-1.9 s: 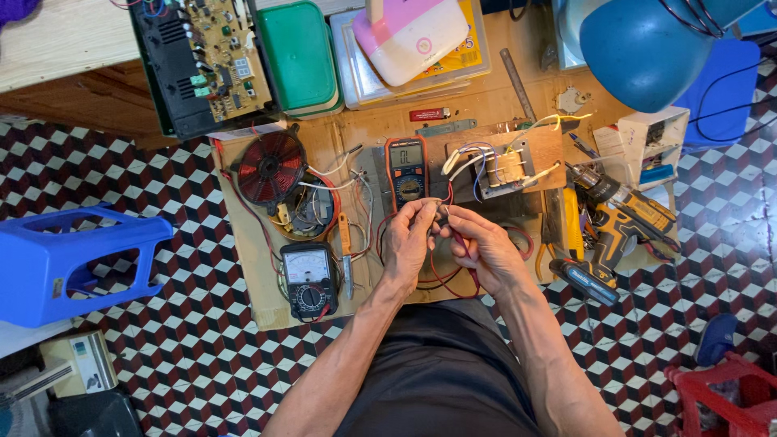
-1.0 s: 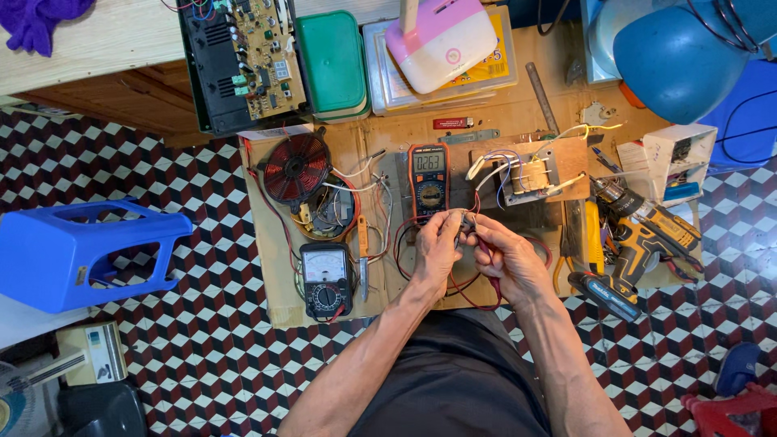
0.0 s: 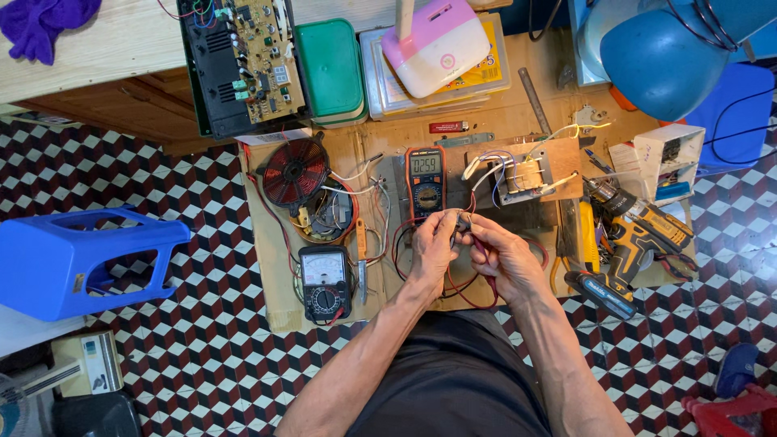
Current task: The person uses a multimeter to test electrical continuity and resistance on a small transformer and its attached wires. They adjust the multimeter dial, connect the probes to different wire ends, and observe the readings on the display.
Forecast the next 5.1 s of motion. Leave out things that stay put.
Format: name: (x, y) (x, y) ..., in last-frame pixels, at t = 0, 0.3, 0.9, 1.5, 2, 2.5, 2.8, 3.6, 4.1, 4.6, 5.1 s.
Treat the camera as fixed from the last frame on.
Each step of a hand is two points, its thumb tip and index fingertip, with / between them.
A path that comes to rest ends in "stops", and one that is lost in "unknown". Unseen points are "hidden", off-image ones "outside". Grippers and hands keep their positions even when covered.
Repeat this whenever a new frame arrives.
red multimeter probe: (478, 246) (478, 247) (478, 248) (484, 243) (579, 264) (581, 192) (574, 198) (596, 203) (601, 220) (607, 229) (621, 223)
black multimeter probe: (452, 239) (451, 240) (451, 240) (453, 235) (445, 226) (504, 206) (502, 207) (518, 236) (533, 241) stops
cream-sleeved transformer lead wire: (560, 183) (560, 183) (560, 183) (560, 183) (560, 183) (540, 185) (535, 187) (550, 197) (561, 204) (567, 207) (561, 209)
left hand: (452, 212)/(461, 216) (452, 213)/(462, 217) (450, 212)/(461, 215) (452, 207)/(463, 209) (467, 204)/(468, 208) (527, 203)/(518, 165) (523, 197)/(520, 160) (536, 205)/(539, 203) (549, 202)/(553, 205) stops
right hand: (479, 227)/(464, 216) (479, 228)/(464, 217) (479, 228)/(463, 216) (487, 224)/(470, 209) (567, 228)/(547, 226) (562, 167)/(551, 176) (552, 173)/(544, 187) (576, 194)/(568, 189) (578, 214)/(568, 207) (586, 222)/(577, 203) (594, 216)/(583, 219)

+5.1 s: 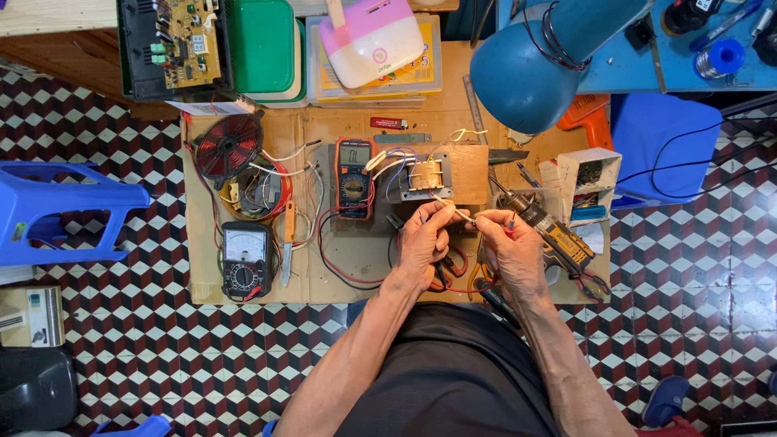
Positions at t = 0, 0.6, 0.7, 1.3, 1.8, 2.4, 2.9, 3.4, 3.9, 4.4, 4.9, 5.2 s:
red multimeter probe: (507, 232) (504, 232) (501, 233) (495, 241) (492, 246) (514, 229) (507, 223) (511, 216) (510, 204) (502, 240) (494, 238) (477, 251)
black multimeter probe: (432, 246) (429, 245) (429, 245) (422, 249) (423, 251) (431, 245) (433, 244) (442, 245) (447, 239) (424, 238) (397, 255) (390, 255)
cream-sleeved transformer lead wire: (460, 212) (454, 216) (453, 217) (450, 224) (448, 226) (457, 204) (460, 201) (461, 194) (463, 187) (467, 197) stops
left hand: (448, 206)/(451, 210) (442, 205)/(446, 208) (443, 206)/(447, 208) (438, 204)/(441, 209) (439, 204)/(442, 208) (455, 210)/(457, 209) (452, 204)/(453, 204) (456, 195)/(458, 200) (456, 186)/(459, 189) (426, 206)/(440, 209) (408, 225)/(407, 232) (406, 209)/(432, 204)
right hand: (483, 222)/(475, 224) (477, 225)/(471, 227) (474, 227)/(469, 229) (467, 236)/(462, 234) (465, 239)/(458, 235) (490, 217)/(480, 213) (483, 209)/(475, 212) (487, 198)/(477, 209) (489, 187)/(477, 199) (500, 198)/(494, 200) (490, 205)/(478, 209) (415, 261)/(425, 218)

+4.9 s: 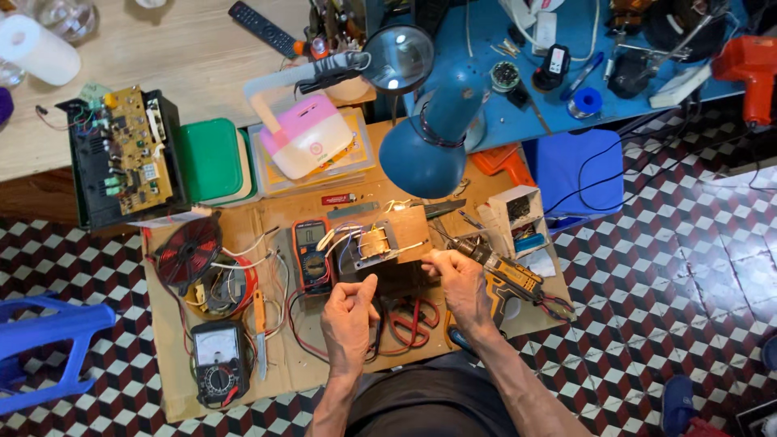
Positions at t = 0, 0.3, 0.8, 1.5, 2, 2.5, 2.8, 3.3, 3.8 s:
red multimeter probe: (452, 282) (439, 297) (417, 325) (412, 328) (417, 323) stops
black multimeter probe: (369, 318) (361, 318) (359, 296) (368, 299) (383, 299) stops
left hand: (366, 286)/(368, 292) (359, 271)/(383, 262) (350, 283)/(358, 263) (315, 301)/(333, 298) (340, 236)/(352, 214) (315, 239)/(320, 235) (333, 285)/(344, 282) (332, 341)/(347, 319) (392, 403)/(316, 372)
right hand: (431, 254)/(423, 259) (370, 315)/(372, 275) (411, 296)/(412, 294) (390, 316)/(397, 304) (376, 298)/(387, 273) (380, 286)/(385, 282) (350, 310)/(368, 276) (382, 360)/(397, 321) (414, 384)/(435, 326)

